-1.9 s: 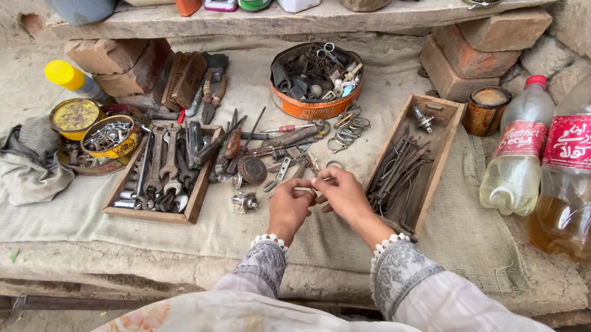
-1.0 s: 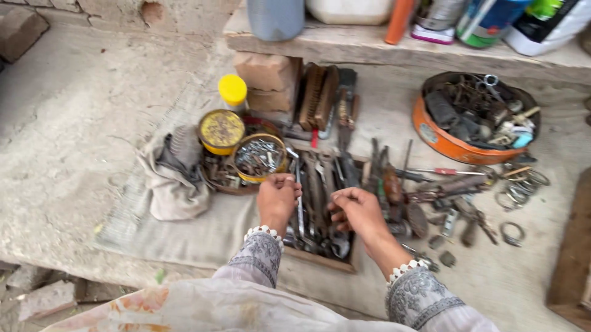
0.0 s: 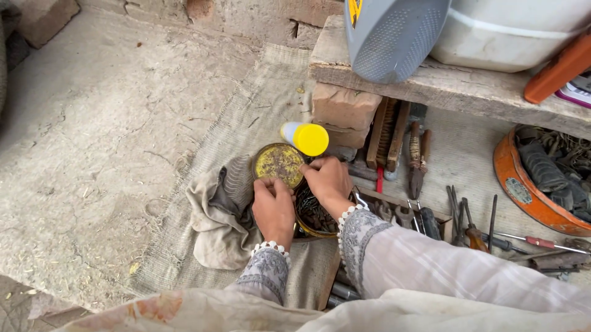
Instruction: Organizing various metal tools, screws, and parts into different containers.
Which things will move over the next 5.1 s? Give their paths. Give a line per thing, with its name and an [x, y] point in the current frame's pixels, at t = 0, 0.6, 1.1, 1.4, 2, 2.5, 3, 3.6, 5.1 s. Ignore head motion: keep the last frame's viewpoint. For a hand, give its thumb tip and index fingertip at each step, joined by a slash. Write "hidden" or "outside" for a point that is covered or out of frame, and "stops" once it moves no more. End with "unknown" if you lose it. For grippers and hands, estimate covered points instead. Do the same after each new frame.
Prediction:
round yellow tin: [280, 170] [421, 248] outside outside outside [516, 327] [524, 329] outside outside
rusty yellow tin lid: [280, 166] [422, 245] outside outside outside [513, 321] [521, 323] [521, 326] [522, 329]
thin metal pin: hidden hidden hidden outside outside [569, 317] [569, 317] [550, 305] [523, 298]
left hand: [277, 180]/[276, 183] [399, 244]/[397, 243] [521, 330]/outside outside outside/[526, 306] outside/[510, 280] outside/[502, 284] outside/[505, 286] outside/[518, 290]
right hand: [302, 167]/[309, 171] [438, 237]/[442, 236] outside outside outside outside/[590, 319] [578, 319]/[575, 309] [555, 309]/[558, 309] [528, 298]/[523, 304]

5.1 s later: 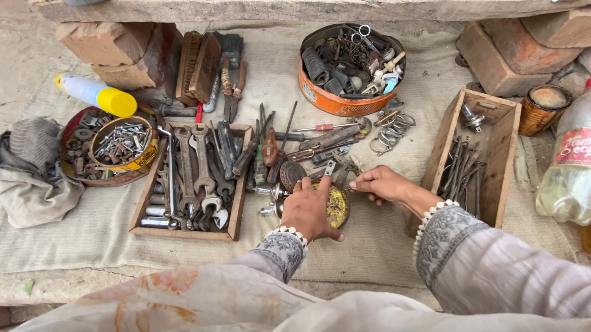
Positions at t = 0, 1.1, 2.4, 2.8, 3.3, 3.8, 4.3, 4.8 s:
round yellow tin: [330, 207] [328, 210] [323, 209] [320, 208] [327, 216] [305, 204] [133, 187] [116, 214]
rusty yellow tin lid: [329, 205] [328, 205] [325, 200] [276, 179] [318, 198] [301, 202] [123, 184] [109, 212]
thin metal pin: [350, 187] [347, 189] hidden [314, 188] hidden hidden hidden hidden
left hand: [342, 244]/[325, 176] [340, 234]/[329, 178] [340, 231]/[328, 173] [268, 154]/[268, 153] [342, 213]/[299, 167] [319, 236]/[296, 161] [169, 199]/[113, 174] [178, 195]/[109, 174]
right hand: [351, 185]/[352, 192] [349, 184]/[349, 193] [346, 179]/[340, 195] [327, 189]/[331, 187] [346, 209]/[347, 198] [325, 200]/[319, 197] [240, 170]/[238, 168] [289, 184]/[287, 180]

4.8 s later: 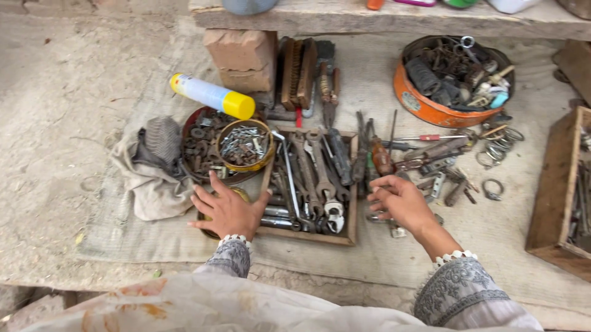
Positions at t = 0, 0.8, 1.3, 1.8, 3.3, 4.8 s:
small metal hose clamp: [493, 188] [493, 188] [474, 184] [453, 176] [303, 146] hidden
bunch of metal ring pins: [493, 152] [493, 152] [479, 147] [494, 145] [494, 145] [454, 160]
left hand: [269, 196]/[210, 173] [474, 189]/[459, 162] [463, 203]/[446, 173] [442, 176]/[430, 180] [309, 150]/[307, 149] [439, 173]/[430, 162]
right hand: [378, 191]/[372, 186] [460, 176]/[469, 155] [470, 155]/[476, 135] [457, 173]/[466, 176] [337, 162]/[328, 160] [452, 170]/[454, 169]

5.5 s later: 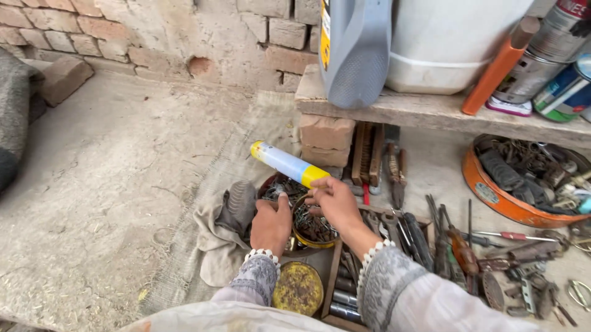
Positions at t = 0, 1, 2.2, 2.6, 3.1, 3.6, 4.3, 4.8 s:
bunch of metal ring pins: [277, 196] [262, 197] stops
metal ring pin: hidden [506, 256] [511, 251] [386, 219] [302, 185] hidden hidden hidden
shiny metal ring pin: [580, 293] [580, 293] [580, 293] [580, 293] [580, 293] [580, 293] [547, 273] [505, 275]
left hand: [282, 195]/[273, 209] [525, 302]/[515, 273] [482, 254]/[468, 260] [334, 221]/[327, 229] [252, 210]/[244, 219] [336, 214]/[325, 205] [449, 273]/[435, 263] [451, 265]/[441, 265]
right hand: [315, 190]/[311, 187] [518, 263]/[516, 255] [519, 253]/[520, 255] [395, 216]/[395, 220] [297, 184]/[296, 184] [461, 261]/[453, 257] [512, 274]/[514, 277] [478, 263]/[471, 275]

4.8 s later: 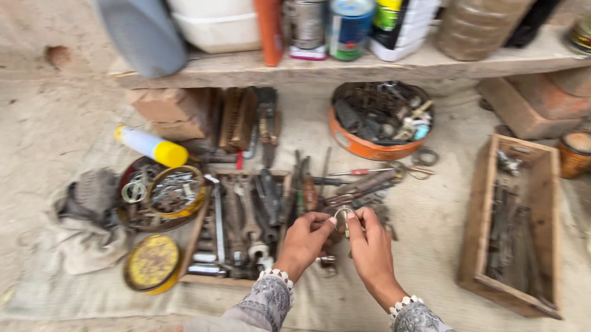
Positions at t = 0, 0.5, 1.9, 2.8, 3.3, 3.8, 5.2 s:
shiny metal ring pin: [344, 219] [182, 188] hidden hidden hidden hidden hidden
brass ring pin: [420, 172] [420, 172] [419, 175] [190, 193] [130, 211] stops
left hand: [334, 220]/[332, 222] [183, 188]/[195, 188] [337, 193]/[342, 194] [197, 194]/[207, 192] [213, 192]/[214, 192] [336, 199]/[329, 197] [268, 201]/[276, 212]
right hand: [350, 214]/[348, 227] [230, 189]/[241, 189] [413, 190]/[417, 187] [229, 192]/[231, 192] [291, 202]/[289, 204] [411, 207]/[409, 203] [296, 201]/[299, 198]

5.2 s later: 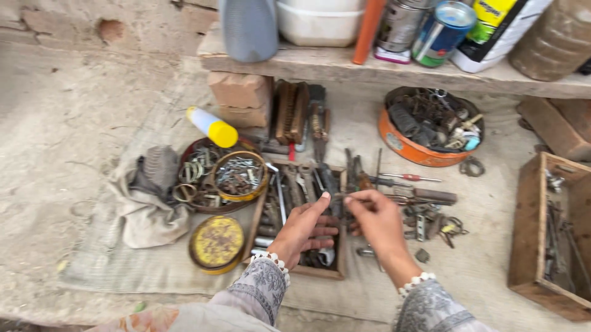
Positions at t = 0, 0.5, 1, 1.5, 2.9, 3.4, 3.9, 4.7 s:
dark metal hose clamps: [472, 166] [472, 166] [472, 166] [472, 166] [472, 166] [472, 166] [468, 176] [418, 221]
small rusty metal fitting: [452, 227] [452, 227] [440, 234] [459, 240] [224, 153] hidden hidden hidden
left hand: [326, 197]/[326, 208] [209, 151]/[221, 157] [301, 199]/[311, 205] [377, 248]/[379, 248] [214, 163]/[221, 170] [350, 195]/[354, 194] [381, 204]/[380, 209] [408, 217]/[396, 207]
right hand: [351, 200]/[350, 198] [313, 198]/[309, 199] [430, 242]/[438, 233] [436, 249]/[447, 236] [334, 219]/[332, 216] [446, 209]/[446, 206] [445, 200]/[448, 194] [408, 225]/[395, 229]

